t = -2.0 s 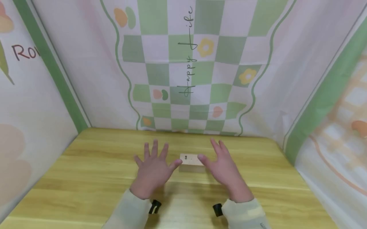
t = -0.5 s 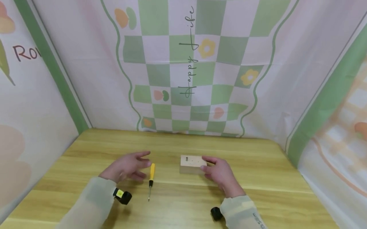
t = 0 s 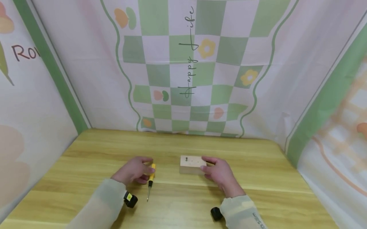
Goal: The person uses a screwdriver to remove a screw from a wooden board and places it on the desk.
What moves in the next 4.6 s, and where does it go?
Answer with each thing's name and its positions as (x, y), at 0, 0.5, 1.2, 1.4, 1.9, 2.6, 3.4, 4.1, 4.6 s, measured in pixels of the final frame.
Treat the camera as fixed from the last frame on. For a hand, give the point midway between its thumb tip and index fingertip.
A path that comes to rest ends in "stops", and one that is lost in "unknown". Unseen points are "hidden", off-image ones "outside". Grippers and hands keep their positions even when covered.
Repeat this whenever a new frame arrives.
yellow-handled screwdriver: (151, 180) (150, 181) (158, 171) (160, 163) (166, 148) (174, 150) (178, 152) (179, 154) (180, 154)
small wooden block: (193, 164) (193, 165) (191, 170) stops
small dark screw: (186, 159) (186, 159) (185, 165) stops
left hand: (162, 166) (163, 169) (166, 157) (167, 149) (170, 138) (179, 140) (184, 143) (188, 145) (188, 145)
right hand: (209, 162) (209, 162) (207, 168) (207, 169) stops

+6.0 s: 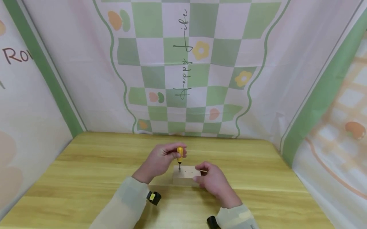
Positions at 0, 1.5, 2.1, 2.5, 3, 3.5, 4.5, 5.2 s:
left hand: (193, 151) (187, 141) (188, 148) (189, 151) (191, 147) (185, 141) (187, 143) (190, 148)

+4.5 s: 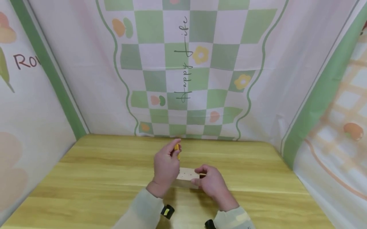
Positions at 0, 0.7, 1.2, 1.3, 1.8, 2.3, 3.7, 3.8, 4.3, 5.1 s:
left hand: (188, 145) (191, 149) (186, 144) (183, 144) (187, 151) (186, 152) (189, 144) (191, 146) (190, 151) (188, 146)

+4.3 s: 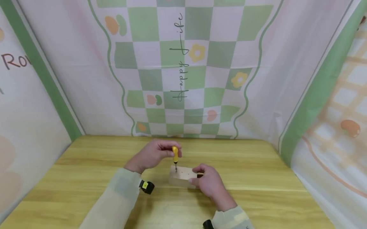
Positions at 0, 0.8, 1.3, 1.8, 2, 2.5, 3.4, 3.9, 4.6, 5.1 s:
left hand: (187, 151) (185, 146) (187, 148) (184, 146) (189, 148) (186, 151) (186, 146) (183, 143) (186, 152) (184, 143)

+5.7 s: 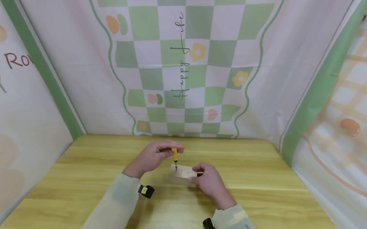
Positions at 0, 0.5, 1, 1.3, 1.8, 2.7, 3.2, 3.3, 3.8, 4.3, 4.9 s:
left hand: (186, 150) (187, 147) (183, 144) (186, 145) (185, 147) (182, 144) (185, 147) (185, 147) (183, 144) (188, 143) (184, 142)

